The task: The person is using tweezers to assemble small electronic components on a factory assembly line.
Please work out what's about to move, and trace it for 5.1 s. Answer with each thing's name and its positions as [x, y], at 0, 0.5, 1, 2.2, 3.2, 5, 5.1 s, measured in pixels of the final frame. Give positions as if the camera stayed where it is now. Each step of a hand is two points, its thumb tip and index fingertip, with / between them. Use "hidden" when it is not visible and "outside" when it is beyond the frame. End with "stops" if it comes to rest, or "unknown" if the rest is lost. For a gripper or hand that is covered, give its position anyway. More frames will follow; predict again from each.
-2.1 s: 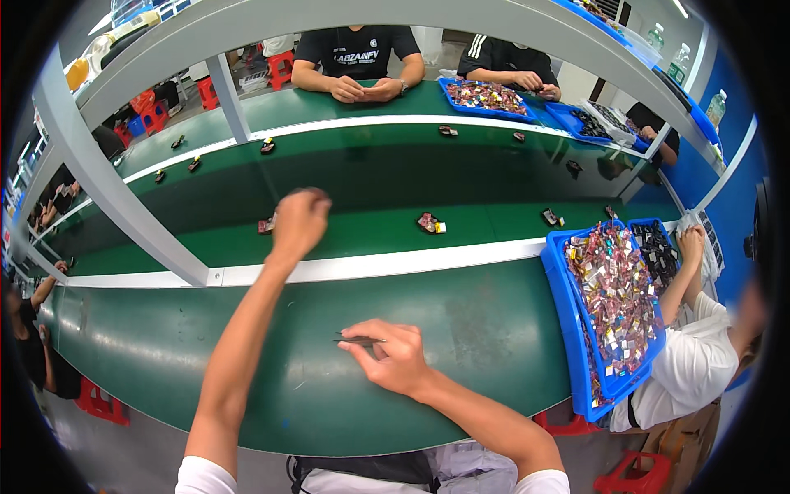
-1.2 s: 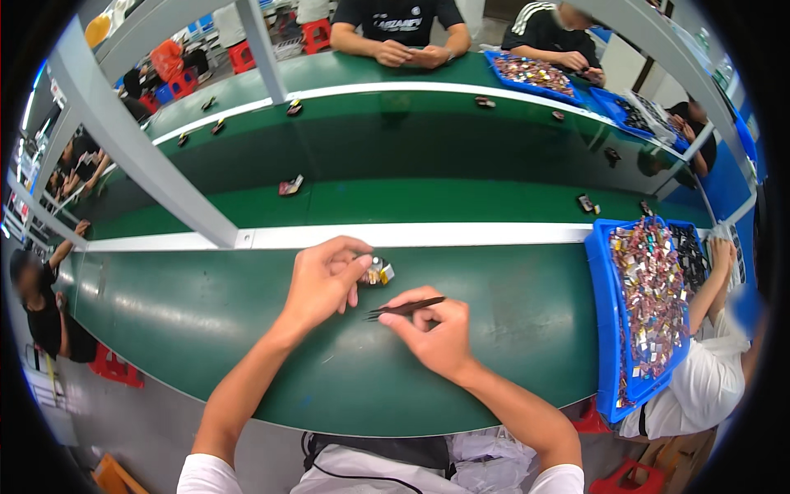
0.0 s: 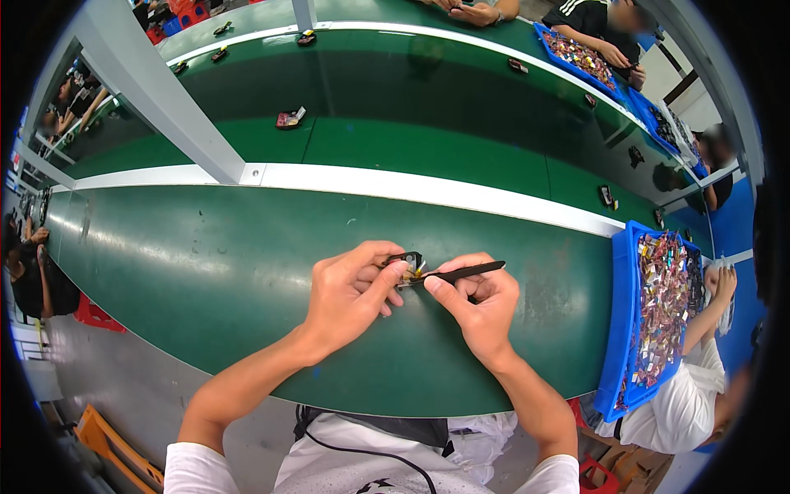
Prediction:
black tweezers: [459, 273] [458, 271] [459, 273] [460, 283] [454, 293] [448, 311] [446, 313]
right hand: [431, 281]/[443, 271] [432, 276]/[442, 265] [431, 280]/[441, 270] [428, 288]/[438, 279] [423, 294]/[435, 283] [421, 301]/[423, 299] [420, 302]/[421, 301]

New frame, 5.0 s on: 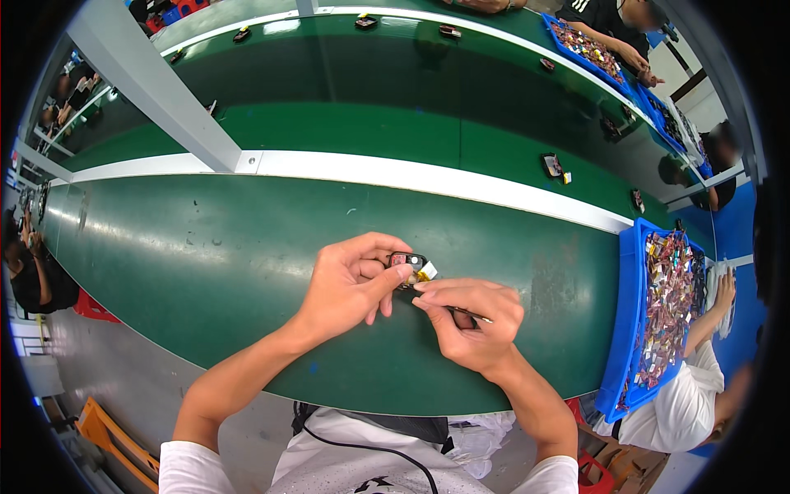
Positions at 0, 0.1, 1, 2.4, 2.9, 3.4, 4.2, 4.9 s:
black tweezers: [454, 309] [453, 310] [424, 287] [474, 267] stops
small black electronic module with battery: [411, 270] [411, 271] [329, 100] [225, 112] stops
small black electronic module with battery: [553, 167] [553, 167] [553, 167] [412, 256] [417, 260] [419, 257] [421, 262] [418, 264]
left hand: [404, 269]/[408, 252] [404, 270]/[408, 253] [329, 64]/[310, 53] [397, 240]/[400, 239] [404, 250]/[409, 245] [402, 248]/[407, 243] [408, 254]/[414, 246] [403, 250]/[412, 248]
right hand: [426, 297]/[429, 296] [426, 298]/[426, 298] [409, 280]/[417, 278] [444, 272]/[454, 262] stops

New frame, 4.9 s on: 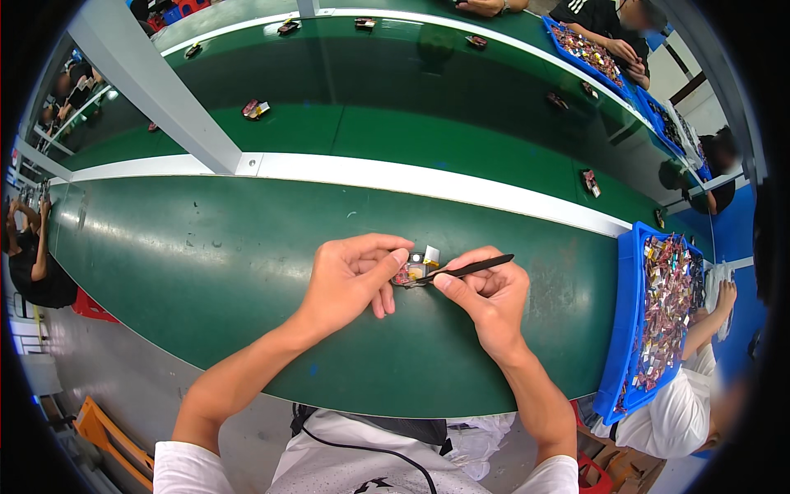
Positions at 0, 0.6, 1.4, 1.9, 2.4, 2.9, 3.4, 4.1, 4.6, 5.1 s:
black tweezers: [467, 269] [470, 279] [470, 292] [461, 299] [459, 305] [450, 325] [445, 309] [440, 280] stops
small black electronic module with battery: [413, 269] [418, 267] [417, 273] [414, 274] [415, 274] [413, 276] [404, 267] [322, 161] [281, 108] [281, 108]
small black electronic module with battery: [590, 183] [590, 183] [590, 183] [590, 183] [590, 183] [590, 183] [590, 183] [590, 183] [501, 162] [431, 183]
left hand: [399, 254]/[407, 252] [404, 257]/[418, 247] [400, 253]/[417, 248] [399, 255]/[414, 254] [400, 255]/[415, 254] [410, 278]/[416, 254] [401, 264]/[404, 248] [378, 84]/[357, 70] [506, 149]/[499, 146] [437, 177]/[433, 173]
right hand: [439, 277]/[448, 266] [439, 282]/[451, 274] [434, 290]/[449, 285] [429, 298]/[442, 290] [430, 298]/[441, 295] [429, 307]/[428, 304] [420, 297]/[424, 300] [425, 275]/[436, 275] stops

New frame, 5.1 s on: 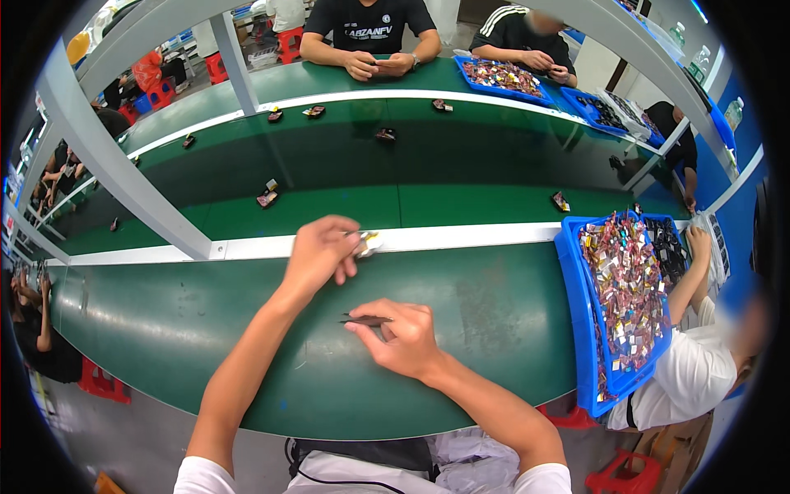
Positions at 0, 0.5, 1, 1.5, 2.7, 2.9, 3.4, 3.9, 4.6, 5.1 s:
black tweezers: [367, 321] [366, 318] [368, 320] [386, 312] [395, 305] [395, 307] [392, 306] [388, 304] stops
small black electronic module with battery: [362, 243] [328, 295] [326, 289] [318, 290] [323, 300] [325, 301] [327, 303] [327, 302] [350, 307] [346, 306]
left hand: [356, 237]/[356, 234] [317, 294]/[323, 291] [314, 291]/[319, 287] [325, 293]/[330, 289] [345, 307]/[350, 297] [346, 309]/[350, 298] [345, 307]/[350, 300] [334, 308]/[338, 303] stops
right hand: [356, 323]/[361, 317] [353, 323]/[358, 310] [350, 328]/[355, 314] [363, 319]/[369, 311] [375, 314]/[382, 303] [376, 316]/[382, 307] [373, 316]/[379, 304] [364, 318]/[370, 309] stops

